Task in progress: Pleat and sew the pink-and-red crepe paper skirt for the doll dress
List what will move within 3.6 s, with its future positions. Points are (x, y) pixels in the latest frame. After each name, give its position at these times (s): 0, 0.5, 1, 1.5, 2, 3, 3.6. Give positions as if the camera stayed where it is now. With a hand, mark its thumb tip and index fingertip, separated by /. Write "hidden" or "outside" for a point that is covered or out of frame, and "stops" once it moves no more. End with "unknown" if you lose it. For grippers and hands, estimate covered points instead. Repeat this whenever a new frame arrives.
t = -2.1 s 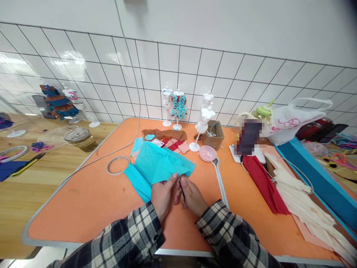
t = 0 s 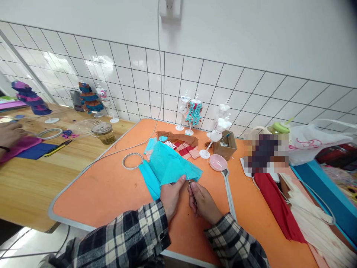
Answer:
turquoise crepe paper sheet: (168, 165) (169, 166) (169, 165) (169, 165) (168, 166) (172, 174) (180, 185)
small black-handled scissors: (192, 193) (192, 193) (192, 191) (194, 191) (194, 191) (205, 187) (211, 169)
right hand: (192, 182)/(189, 194) (192, 181)/(189, 193) (192, 180)/(189, 193) (193, 179)/(190, 193) (192, 180)/(190, 193) (197, 182)/(200, 188) (207, 171)/(206, 167)

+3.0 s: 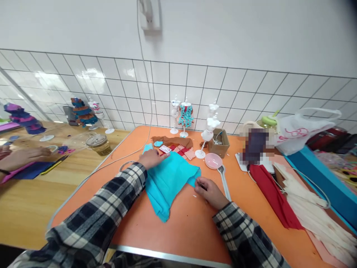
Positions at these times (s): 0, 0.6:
turquoise crepe paper sheet: (169, 177) (178, 187)
small black-handled scissors: (201, 186) (207, 168)
left hand: (165, 149)/(162, 147) (162, 170)/(167, 170)
right hand: (193, 182)/(197, 188) (204, 170)/(203, 167)

